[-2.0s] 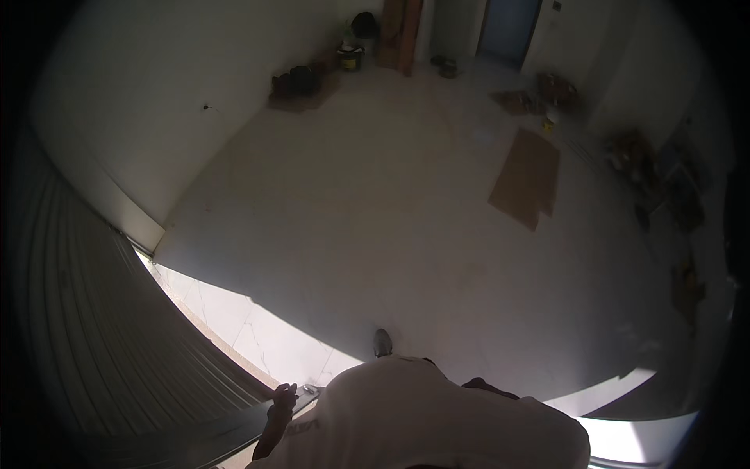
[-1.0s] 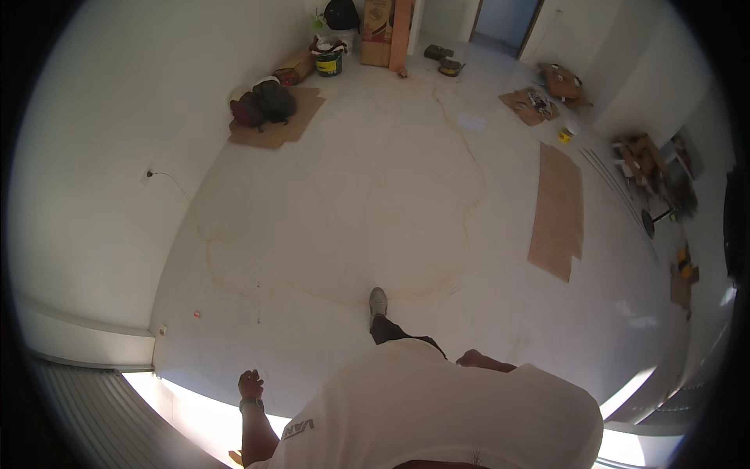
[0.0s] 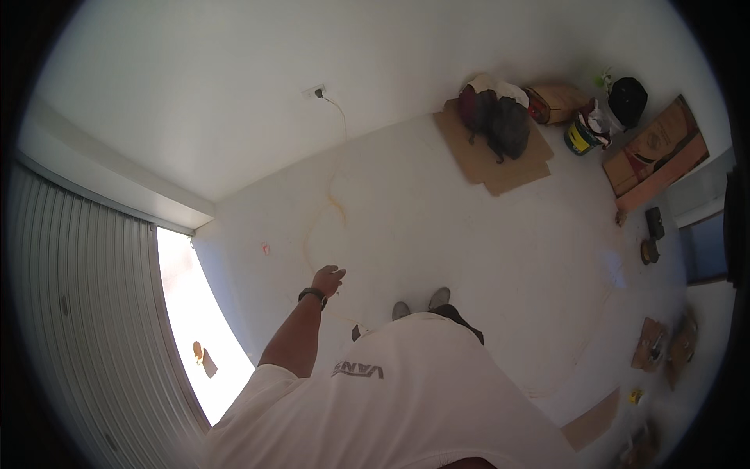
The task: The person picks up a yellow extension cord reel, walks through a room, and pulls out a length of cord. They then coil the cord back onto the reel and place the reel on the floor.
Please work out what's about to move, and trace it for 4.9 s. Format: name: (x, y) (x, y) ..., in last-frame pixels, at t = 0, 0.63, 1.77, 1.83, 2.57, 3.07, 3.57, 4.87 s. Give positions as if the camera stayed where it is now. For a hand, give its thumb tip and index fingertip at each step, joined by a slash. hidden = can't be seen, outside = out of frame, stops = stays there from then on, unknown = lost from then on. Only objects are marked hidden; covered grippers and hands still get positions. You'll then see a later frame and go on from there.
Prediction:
loose yellow cord with black plug: (321, 94) (321, 94) (338, 119) (350, 130) (402, 114) (580, 359) (543, 328) (653, 285)
left hand: (343, 271)/(339, 269) (324, 117)/(326, 123) (342, 116)/(341, 123) (355, 128)/(351, 135) (400, 125)/(399, 124) (497, 164)/(495, 161) (597, 143)/(595, 141) (675, 195)/(672, 193)
right hand: (489, 370)/(489, 372) (491, 195)/(493, 200) (454, 210)/(457, 215) (451, 212)/(455, 217) (451, 304)/(450, 312) (458, 312)/(450, 315) (534, 320)/(528, 325) (661, 294)/(659, 296)

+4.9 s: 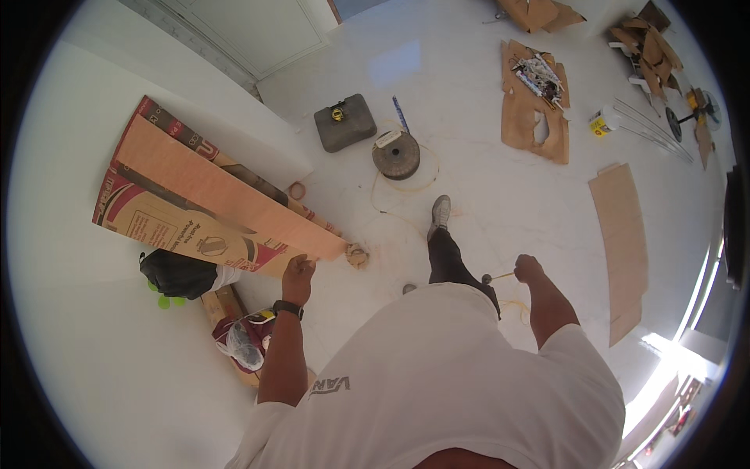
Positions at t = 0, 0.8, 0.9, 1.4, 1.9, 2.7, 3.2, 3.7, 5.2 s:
gray reel of yellow extension cord: (396, 155) (396, 155) (396, 155) (398, 153) (387, 115) outside (246, 14) (283, 62) outside
loose yellow cord with black plug: (495, 278) (420, 173) (429, 163) (429, 163) (429, 163) (429, 163) (441, 180) (426, 88) (441, 94)
left hand: (312, 268)/(306, 261) (330, 218)/(326, 221) (331, 219)/(327, 222) (349, 212)/(346, 214) (349, 117)/(354, 126) outside (177, 47)/(211, 11) (274, 58)/(259, 46) outside
right hand: (518, 269)/(519, 266) (415, 176)/(418, 172) (397, 169)/(401, 163) (394, 158)/(398, 150) (412, 114)/(412, 99) (386, 20)/(397, 12) (353, 92)/(356, 96) (320, 40)/(332, 40) (516, 54)/(521, 64)

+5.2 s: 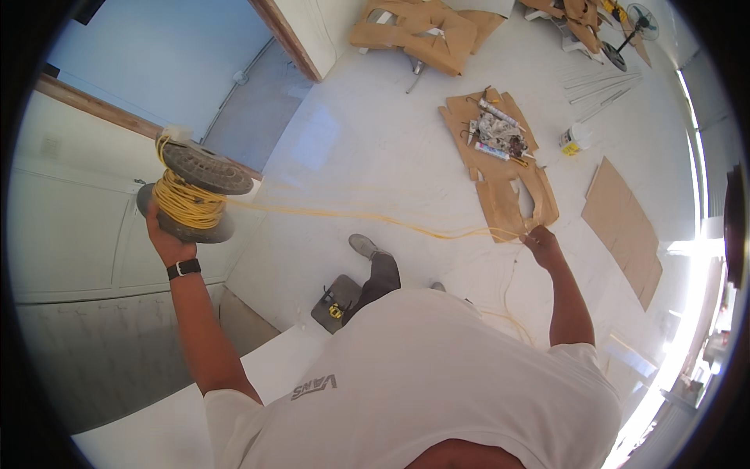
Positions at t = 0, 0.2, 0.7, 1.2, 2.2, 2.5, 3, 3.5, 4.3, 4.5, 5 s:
gray reel of yellow extension cord: (193, 191) (205, 183) (207, 170) (231, 136) (286, 34) (341, 14) (344, 29) (404, 32) (315, 116) (295, 117) (303, 80)
loose yellow cord with black plug: (410, 225) (382, 207) (316, 189) (274, 94) (329, 49) (362, 115) (459, 232) (377, 135) (256, 194) (288, 227) (301, 161)
left hand: (154, 203)/(166, 185) (168, 199)/(180, 181) (174, 189)/(186, 167) (216, 142)/(218, 123) (278, 31)/(300, 9) outside/(339, 1) (332, 12)/(378, 12) (404, 4)/(420, 22) (307, 104)/(355, 93) (307, 76)/(319, 98) (304, 62)/(338, 81)
right hand: (523, 235)/(530, 240) (478, 240)/(490, 234) (315, 195)/(321, 193) (283, 84)/(294, 76) (314, 45)/(325, 51) (307, 81)/(315, 76) (432, 88)/(435, 91) (325, 82)/(336, 82) (258, 115)/(264, 118) (271, 123)/(282, 125) (278, 119)/(273, 134)

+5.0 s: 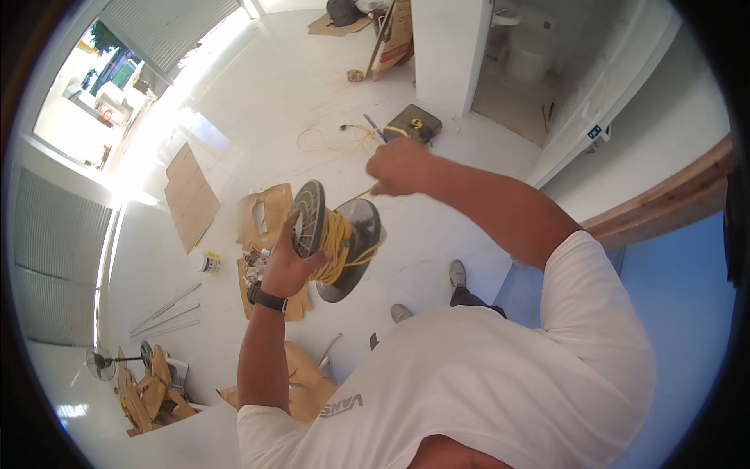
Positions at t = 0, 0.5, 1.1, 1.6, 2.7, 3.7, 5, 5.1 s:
gray reel of yellow extension cord: (336, 240) (327, 195) (460, 241) (500, 205) (411, 194) (322, 99) (452, 202) (482, 220)
loose yellow cord with black plug: (346, 143) (438, 218) (553, 276) (552, 318) (520, 273) (487, 270) (521, 308) (529, 326)
left hand: (323, 254)/(297, 219) (261, 211)/(286, 193) (471, 244)/(454, 188) (491, 192)/(484, 176) (397, 193)/(361, 178) (238, 106)/(260, 88) (381, 192)/(409, 164) (410, 211)/(438, 184)
right hand: (374, 199)/(386, 189) (411, 265)/(411, 265) (488, 266)/(488, 258) (508, 293)/(506, 276) (467, 280)/(462, 268) (537, 315)/(536, 316) (497, 290)/(503, 257) (472, 290)/(471, 254)

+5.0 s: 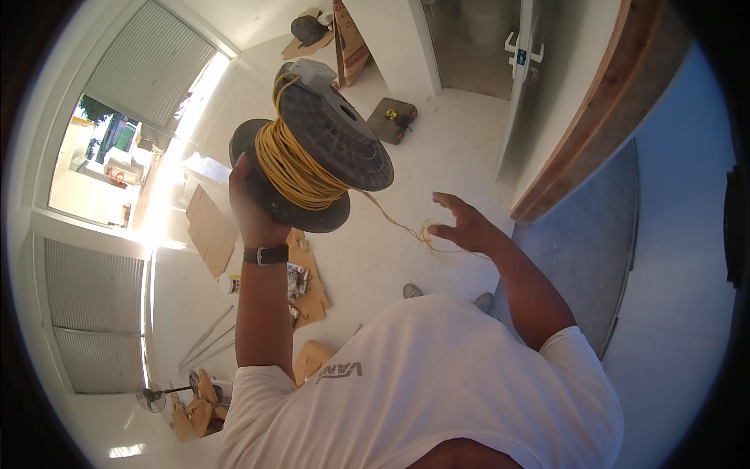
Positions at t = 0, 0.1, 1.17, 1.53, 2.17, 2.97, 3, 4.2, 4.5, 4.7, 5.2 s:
gray reel of yellow extension cord: (307, 152) (332, 158) (314, 197) (307, 189) (309, 185) (311, 215) (311, 215) (378, 203) stops
loose yellow cord with black plug: (424, 234) (433, 251) (419, 245) (413, 240) (404, 215) (399, 240) (395, 239) (418, 202) (412, 201) (410, 202) (405, 206)
left hand: (239, 159)/(266, 138) (255, 164)/(282, 143) (268, 207)/(286, 193) (253, 194)/(274, 176) (255, 189)/(276, 174) (290, 215)/(307, 215) (292, 214)/(307, 214) (365, 208)/(368, 211) (380, 203)/(373, 194) (399, 205)/(398, 204) (388, 189)/(388, 195)
right hand: (438, 234)/(445, 203) (399, 235)/(401, 205) (403, 245)/(404, 232) (425, 243)/(424, 236) (409, 224)/(416, 206) (406, 233)/(406, 231) (403, 230)/(402, 229) (423, 201)/(422, 202) (418, 199)/(416, 200) (417, 199)/(415, 200) (407, 223)/(407, 223)

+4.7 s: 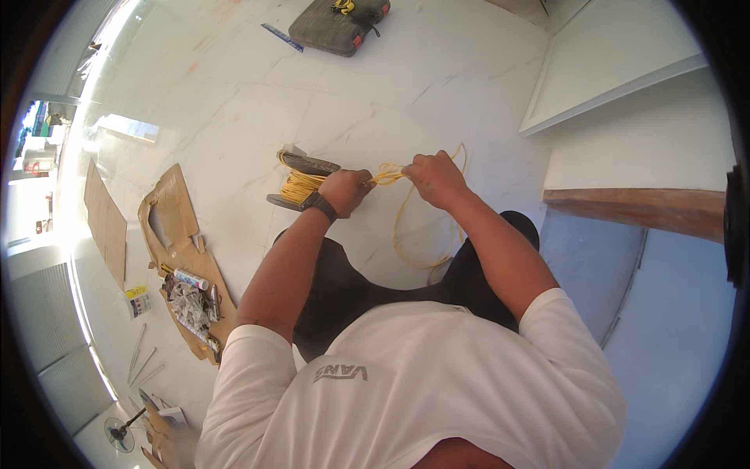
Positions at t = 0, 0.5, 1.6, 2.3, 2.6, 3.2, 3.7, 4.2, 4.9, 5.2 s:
loose yellow cord with black plug: (396, 178) (383, 189) (439, 178) (462, 133) (504, 163) (500, 194) (404, 198) (497, 174) (532, 179) (515, 156)
left hand: (370, 184)/(365, 180) (344, 148)/(342, 160) (398, 162)/(390, 161) (326, 106)/(327, 117) (280, 103)/(284, 113) (355, 123)/(344, 137) (387, 221)/(382, 219) (388, 255)/(390, 238) (500, 119)/(488, 135) (474, 116)/(464, 136)
right hand: (413, 176)/(408, 175) (386, 225)/(386, 224) (480, 197)/(497, 197) (611, 223)/(609, 206) (673, 300)/(676, 295) (647, 287)/(649, 277) (409, 201)/(403, 180) (586, 147)/(588, 139) (538, 165)/(527, 174) (557, 154)/(553, 158)

